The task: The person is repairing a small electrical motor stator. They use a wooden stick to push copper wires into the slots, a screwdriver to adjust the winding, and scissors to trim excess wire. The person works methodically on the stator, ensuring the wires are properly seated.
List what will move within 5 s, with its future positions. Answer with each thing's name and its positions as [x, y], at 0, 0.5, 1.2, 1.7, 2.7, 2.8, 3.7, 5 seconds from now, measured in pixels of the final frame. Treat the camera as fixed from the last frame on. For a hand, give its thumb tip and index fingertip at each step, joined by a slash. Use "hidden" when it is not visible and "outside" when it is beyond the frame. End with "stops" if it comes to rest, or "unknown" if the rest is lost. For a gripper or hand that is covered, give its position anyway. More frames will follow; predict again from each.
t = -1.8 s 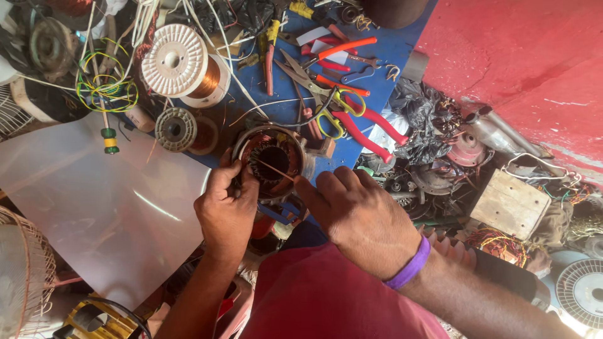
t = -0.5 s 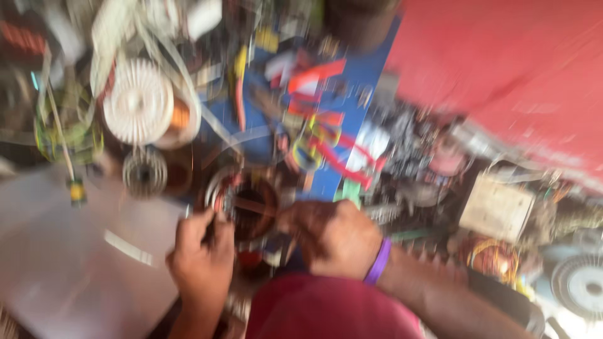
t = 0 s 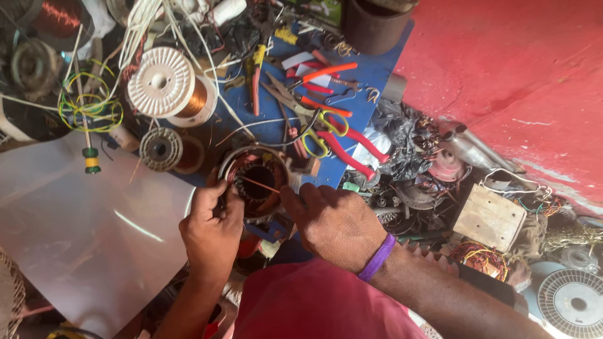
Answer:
thin wooden stick: [261, 185] [261, 167] hidden hidden [269, 171] [269, 172] [261, 166] hidden
right hand: [308, 222]/[286, 188] [300, 169]/[279, 165] [276, 158]/[280, 152] [276, 163]/[287, 160] [299, 181]/[303, 175] [296, 183]/[293, 172] [294, 170]/[292, 168] [296, 180]/[304, 159]

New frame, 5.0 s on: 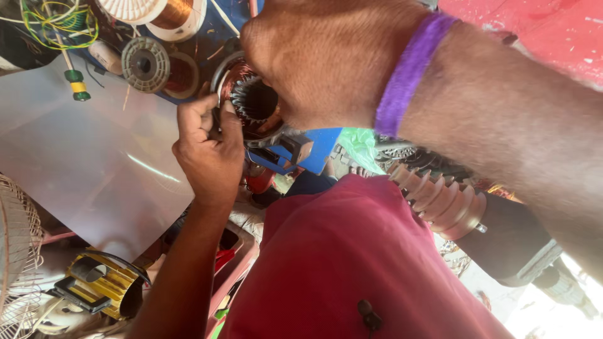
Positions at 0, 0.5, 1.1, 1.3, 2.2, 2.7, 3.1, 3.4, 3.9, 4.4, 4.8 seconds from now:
green-handled screwdriver: hidden hidden hidden hidden hidden hidden hidden [409, 180] [378, 143] [340, 98] [276, 60]
left hand: [229, 105]/[217, 99] [223, 103]/[218, 98] [219, 104]/[214, 100] [219, 103]/[213, 99] [223, 105]/[215, 97] [234, 100]/[227, 93] [228, 102]/[213, 78] [227, 112]/[215, 80] [227, 122]/[214, 99] [236, 121]/[227, 101] [232, 116]/[220, 93]
right hand: [303, 96]/[314, 68] [306, 142]/[277, 102] [286, 120]/[267, 94] [304, 134]/[274, 96] [301, 153]/[281, 117] [278, 165]/[278, 154] [316, 156]/[290, 118] [403, 183]/[418, 162] [375, 143]/[386, 124] [346, 90]/[355, 73] [279, 75]/[285, 53]

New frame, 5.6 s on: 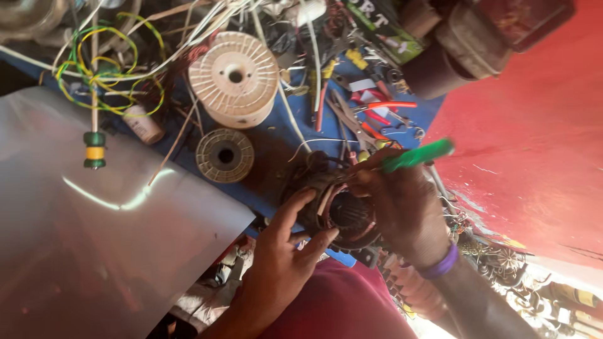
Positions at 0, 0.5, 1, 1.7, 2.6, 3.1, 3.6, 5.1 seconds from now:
thin wooden stick: hidden hidden hidden hidden [405, 231] [399, 219] hidden hidden
green-handled screwdriver: [388, 165] [377, 141] [392, 149] [402, 171] [467, 247] [452, 230] [413, 193] [482, 258]
left hand: [331, 234]/[311, 192] [330, 238]/[308, 194] [331, 237]/[309, 194] [333, 235]/[310, 193] [326, 228]/[313, 221] [331, 236]/[321, 229] [337, 242]/[330, 230] [337, 228]/[320, 226]
right hand: [370, 178]/[370, 165] [357, 155]/[362, 145] [373, 160]/[376, 148] [393, 176]/[391, 162] [429, 239]/[455, 233] [418, 225]/[439, 214] [383, 196]/[395, 180] [436, 242]/[437, 239]

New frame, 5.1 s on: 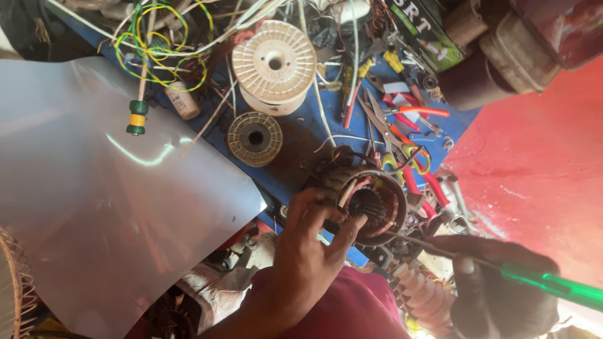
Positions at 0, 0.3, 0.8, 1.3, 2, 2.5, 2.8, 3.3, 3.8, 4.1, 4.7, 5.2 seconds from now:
thin wooden stick: hidden hidden [458, 270] [472, 266] [473, 266] [463, 261] [463, 265] [467, 268] hidden hidden hidden hidden
green-handled screwdriver: [504, 270] [489, 288] [494, 275] [489, 263] [486, 260] [495, 257] [495, 259] [496, 261] [388, 128] [378, 110] stops
thin strand of wire: hidden hidden hidden hidden [320, 209] [314, 206] [311, 203] [318, 217] [326, 232] [331, 241] [320, 233] [324, 232]
left hand: [355, 221]/[338, 217] [337, 219]/[333, 220] [324, 233]/[321, 228] [319, 235]/[318, 233] [327, 241]/[308, 178] [320, 233]/[299, 192] [330, 216]/[328, 203] [325, 225]/[313, 197] [326, 256]/[329, 236] [300, 256]/[319, 238] [312, 247]/[320, 232] [312, 241]/[310, 243]
right hand: [456, 249]/[457, 245] [457, 275]/[476, 263] [478, 274]/[491, 261] [482, 269]/[487, 255] [482, 268]/[486, 254] [484, 262]/[493, 249] [485, 266]/[494, 253] [490, 270]/[501, 255] [408, 151]/[408, 142] [433, 198]/[436, 187] [332, 243]/[323, 236] [335, 240]/[330, 223]

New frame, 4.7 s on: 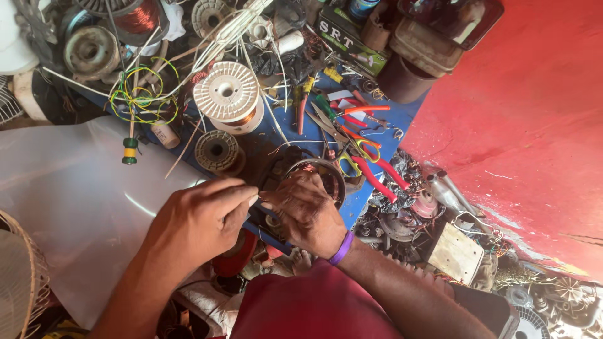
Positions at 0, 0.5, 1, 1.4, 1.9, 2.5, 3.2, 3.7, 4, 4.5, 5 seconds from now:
thin strand of wire: [259, 197] [270, 201] [274, 197] [280, 197] [262, 179] [256, 205] [250, 229] [272, 243] [290, 253] [323, 272] [346, 241]
left hand: [249, 204]/[253, 192] [262, 210]/[267, 217] [259, 202]/[265, 197] [279, 202]/[281, 199] [244, 187]/[243, 175] [240, 210]/[242, 205] [270, 234]/[270, 241] [274, 240]/[271, 255] [280, 241]/[284, 267] [317, 266]/[305, 293] [349, 259]/[353, 242]
right hand: [280, 210]/[264, 200] [281, 208]/[266, 188] [286, 209]/[280, 196] [282, 210]/[281, 196] [285, 193]/[286, 183] [282, 197]/[286, 186] [291, 202]/[290, 189] [289, 198]/[293, 191] [292, 268]/[292, 250] [314, 289]/[312, 271] [359, 233]/[350, 242]

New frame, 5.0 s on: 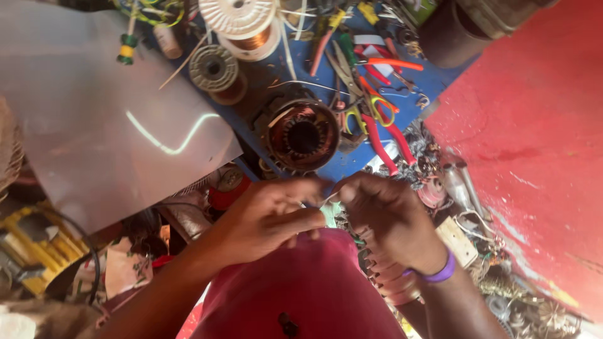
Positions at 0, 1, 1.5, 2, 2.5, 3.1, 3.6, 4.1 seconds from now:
thin strand of wire: [329, 199] [305, 186] [295, 160] [285, 122] [289, 123] [293, 124] [287, 124] [285, 126]
left hand: [323, 217]/[335, 201] [300, 188]/[297, 181] [285, 161]/[286, 150] [261, 118]/[259, 106] [269, 129]/[274, 117] [270, 132]/[273, 118] [269, 133]/[271, 119] [269, 137]/[272, 123]
right hand: [347, 195]/[335, 202] [309, 199]/[308, 182] [301, 168]/[303, 157] [299, 133]/[305, 124] [294, 129]/[300, 127] [287, 138]/[300, 121] [294, 142]/[299, 130] [293, 139]/[298, 131]

